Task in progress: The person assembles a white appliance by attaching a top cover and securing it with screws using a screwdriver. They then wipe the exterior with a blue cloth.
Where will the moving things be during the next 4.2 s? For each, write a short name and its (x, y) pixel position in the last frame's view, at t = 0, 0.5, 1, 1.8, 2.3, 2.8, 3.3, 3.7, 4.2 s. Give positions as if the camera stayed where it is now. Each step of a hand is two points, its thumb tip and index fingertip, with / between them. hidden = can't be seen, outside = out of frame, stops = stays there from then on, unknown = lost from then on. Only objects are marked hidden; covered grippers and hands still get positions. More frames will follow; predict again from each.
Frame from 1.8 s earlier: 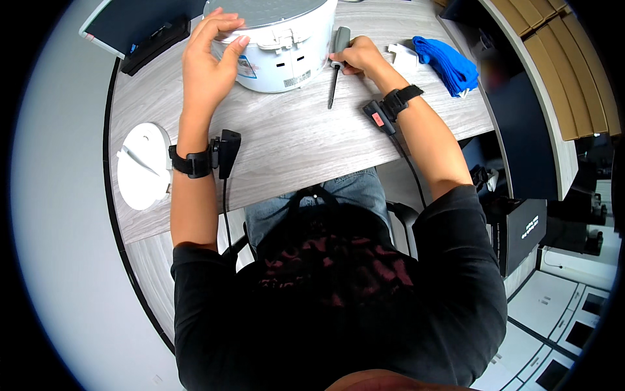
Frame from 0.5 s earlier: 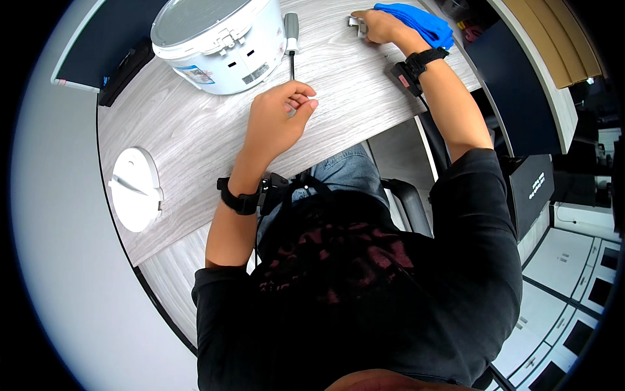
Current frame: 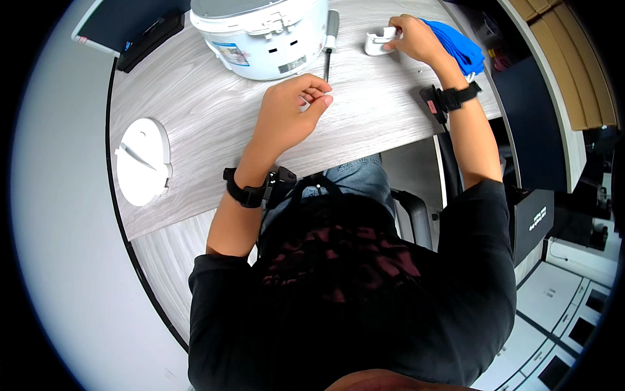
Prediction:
small white plastic hinge cover: (380, 41) (317, 55) (291, 63) (280, 40) (273, 40) stops
left hand: (328, 98)/(327, 90) (286, 79)/(280, 58) (281, 76)/(274, 63) (266, 45)/(258, 44) (262, 43)/(256, 42) (265, 47)/(255, 44) (262, 48)/(253, 41) (261, 47)/(252, 41) (256, 47)/(248, 39)
right hand: (385, 45)/(390, 28) (336, 54)/(335, 48) (312, 62)/(307, 55) (307, 42)/(306, 18) (291, 37)/outside (291, 38)/outside (290, 39)/outside (291, 40)/(282, 0) (296, 39)/outside

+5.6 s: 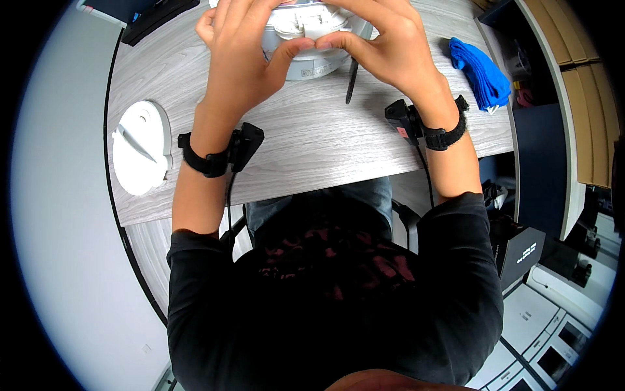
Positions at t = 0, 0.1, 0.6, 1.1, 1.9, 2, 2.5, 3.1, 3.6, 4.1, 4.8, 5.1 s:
small white plastic hinge cover: (312, 41) (312, 42) (311, 41) (310, 42) (311, 47) (313, 49) (317, 64) (313, 47) (311, 46) (305, 46) (305, 47) (309, 44)
left hand: (304, 44)/outside (305, 48)/outside (297, 50)/(291, 12) (292, 48)/(284, 31) (281, 51)/(276, 36) (281, 57)/(277, 45) (283, 76)/(280, 76) (276, 54)/(275, 48) (279, 41)/(274, 1) (280, 38)/outside (287, 38)/outside (298, 39)/outside
right hand: (327, 37)/outside (331, 39)/outside (342, 44)/(340, 4) (345, 44)/(354, 31) (349, 46)/(347, 34) (352, 48)/(348, 45) (359, 62)/(356, 62) (349, 45)/(346, 39) (339, 40)/outside (328, 38)/outside (322, 33)/outside (319, 33)/outside

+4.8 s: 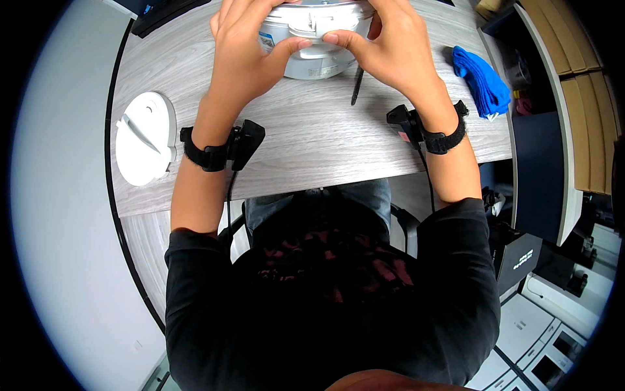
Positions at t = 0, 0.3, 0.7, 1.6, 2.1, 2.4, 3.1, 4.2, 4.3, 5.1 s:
white appliance top cover: (146, 138) (146, 138) (146, 138) (162, 129) (141, 95) (184, 26) outside (306, 0) (308, 1) outside
left hand: (299, 38)/(299, 0) (309, 40)/outside (191, 107)/(168, 72) (170, 167)/(144, 146) (151, 158)/(118, 129) (162, 103)/(125, 56) (252, 21)/outside outside outside (293, 8)/outside
right hand: (333, 35)/outside (330, 34)/outside (251, 100)/(232, 75) (196, 121)/(173, 91) (177, 110)/(150, 64) (237, 31)/outside outside outside outside outside

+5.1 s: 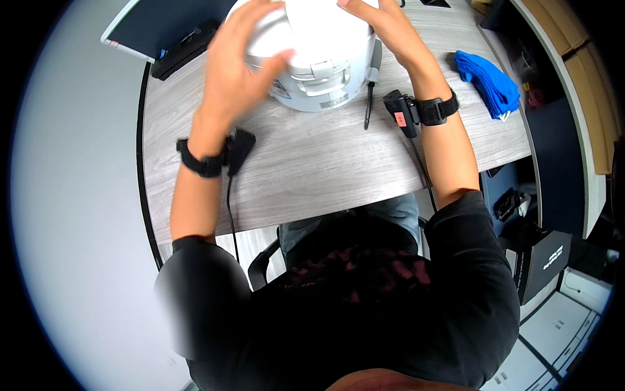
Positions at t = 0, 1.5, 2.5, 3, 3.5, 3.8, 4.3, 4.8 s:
gray and white screwdriver: (373, 75) (373, 78) (420, 85) (489, 147) (493, 151) (487, 140) (462, 119) (455, 122)
white appliance top cover: (305, 27) (295, 28) (295, 28) (291, 24) stops
small metal screw: hidden hidden hidden (456, 110) (446, 102) (420, 108) (379, 103) (373, 109)
left hand: (291, 52)/(280, 2) (339, 82)/(340, 25) (344, 68)/(335, 19) (444, 112)/(446, 101) (445, 110)/(441, 103) (416, 101)/(415, 100) (369, 103)/(373, 94) (366, 110)/(372, 102)
right hand: (344, 0)/outside (369, 50)/(374, 34) (416, 63)/(436, 41) (499, 134)/(516, 124) (509, 140)/(517, 138) (502, 132)/(512, 131) (480, 117)/(490, 109) (474, 120)/(488, 109)

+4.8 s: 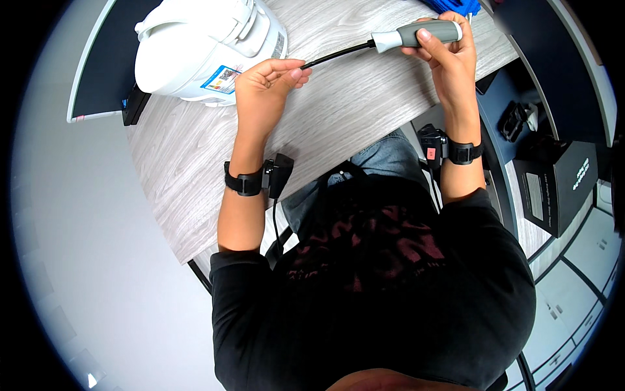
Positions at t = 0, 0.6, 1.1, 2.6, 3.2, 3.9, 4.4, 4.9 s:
gray and white screwdriver: (388, 41) (386, 39) (373, 16) outside outside outside stops
small metal screw: (301, 67) (293, 51) (268, 18) hidden hidden hidden hidden hidden
left hand: (298, 71)/(301, 61) (294, 51)/(293, 32) (204, 51)/(180, 34) (228, 51)/(194, 38) unknown
right hand: (419, 32)/(436, 15) (416, 36)/(417, 24) (404, 19)/(412, 10) outside outside outside outside outside

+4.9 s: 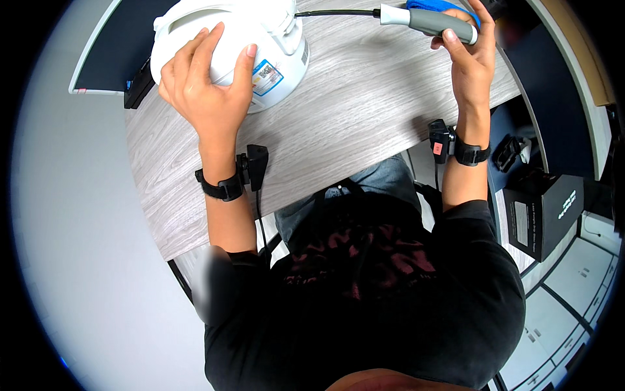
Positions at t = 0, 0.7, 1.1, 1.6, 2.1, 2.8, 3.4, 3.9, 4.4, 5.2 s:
gray and white screwdriver: (394, 16) (393, 20) (394, 19) (392, 22) (391, 20) (391, 20) (430, 3) (352, 37) (346, 39) (358, 38)
white appliance top cover: (219, 34) (218, 34) (219, 34) (218, 35) (216, 35) (217, 34) (214, 33) (205, 34) (203, 29) (203, 29)
blue cloth: (441, 8) (441, 8) (441, 8) (441, 8) (441, 8) (441, 8) (441, 8) (441, 8) (441, 8) (459, 28)
left hand: (256, 51)/(223, 27) (255, 51)/(223, 28) (255, 51)/(223, 28) (254, 51)/(223, 28) (254, 51)/(222, 28) (252, 49)/(224, 26) (247, 57)/(222, 33) (185, 78)/(183, 56) (245, 93)/(246, 82) (366, 95)/(368, 87)
right hand: (447, 24)/outside (447, 20)/(440, 15) (446, 22)/(453, 4) (442, 24)/(443, 8) (448, 20)/(450, 3) (448, 23)/(444, 7) (475, 25)/(467, 20) (372, 57)/(373, 38) (358, 51)/(360, 38) (432, 24)/outside

